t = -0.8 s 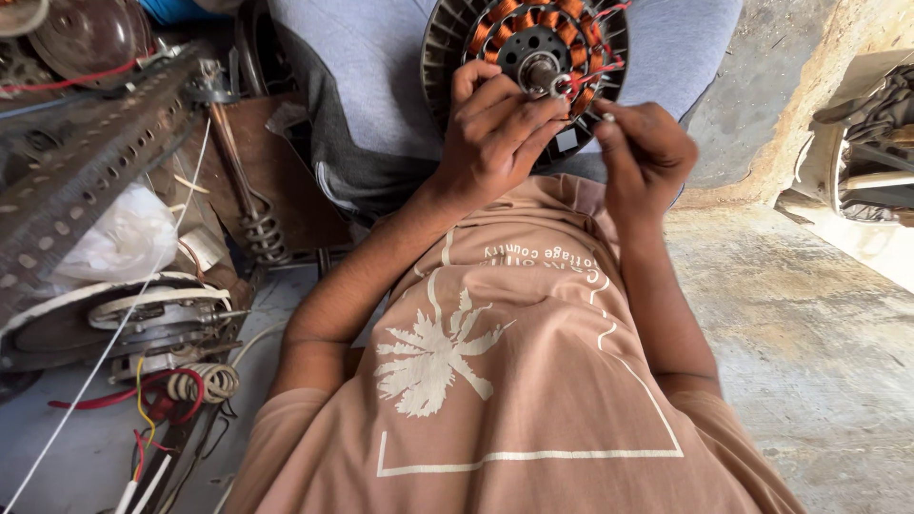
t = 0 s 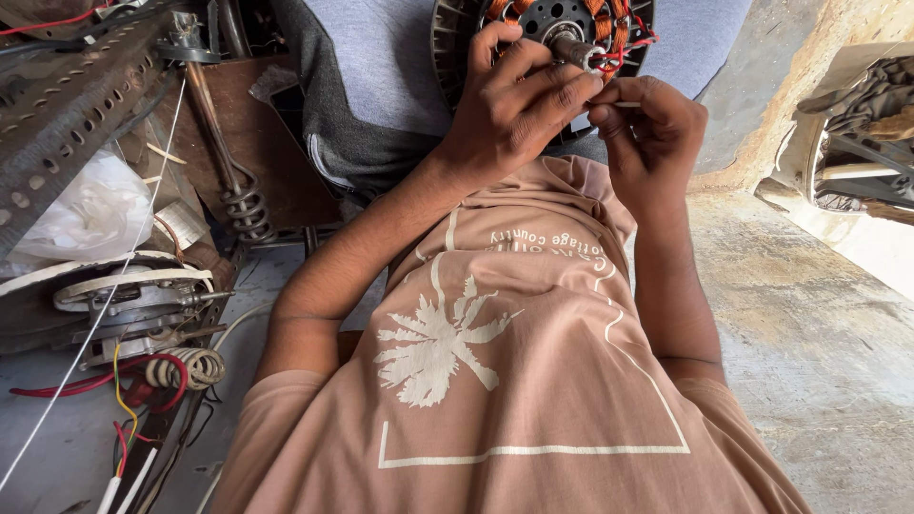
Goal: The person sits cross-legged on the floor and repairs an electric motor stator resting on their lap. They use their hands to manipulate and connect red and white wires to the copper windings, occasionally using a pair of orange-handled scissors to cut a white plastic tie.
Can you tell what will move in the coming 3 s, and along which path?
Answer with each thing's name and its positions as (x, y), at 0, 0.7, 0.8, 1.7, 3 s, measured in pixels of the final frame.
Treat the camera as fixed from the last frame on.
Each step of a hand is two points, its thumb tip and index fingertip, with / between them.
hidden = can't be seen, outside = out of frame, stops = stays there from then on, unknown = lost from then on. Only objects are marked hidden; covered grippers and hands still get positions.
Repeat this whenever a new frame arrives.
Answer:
motor stator with copper windings: (548, 29) (543, 27) (541, 27) (558, 22) (577, 27)
thin white tie: (611, 104) (598, 105) (598, 102) (599, 83) (593, 82)
left hand: (580, 101)/(601, 78) (571, 91)/(609, 72) (572, 93)/(607, 73) (582, 91)/(595, 84) (576, 54)/(608, 27)

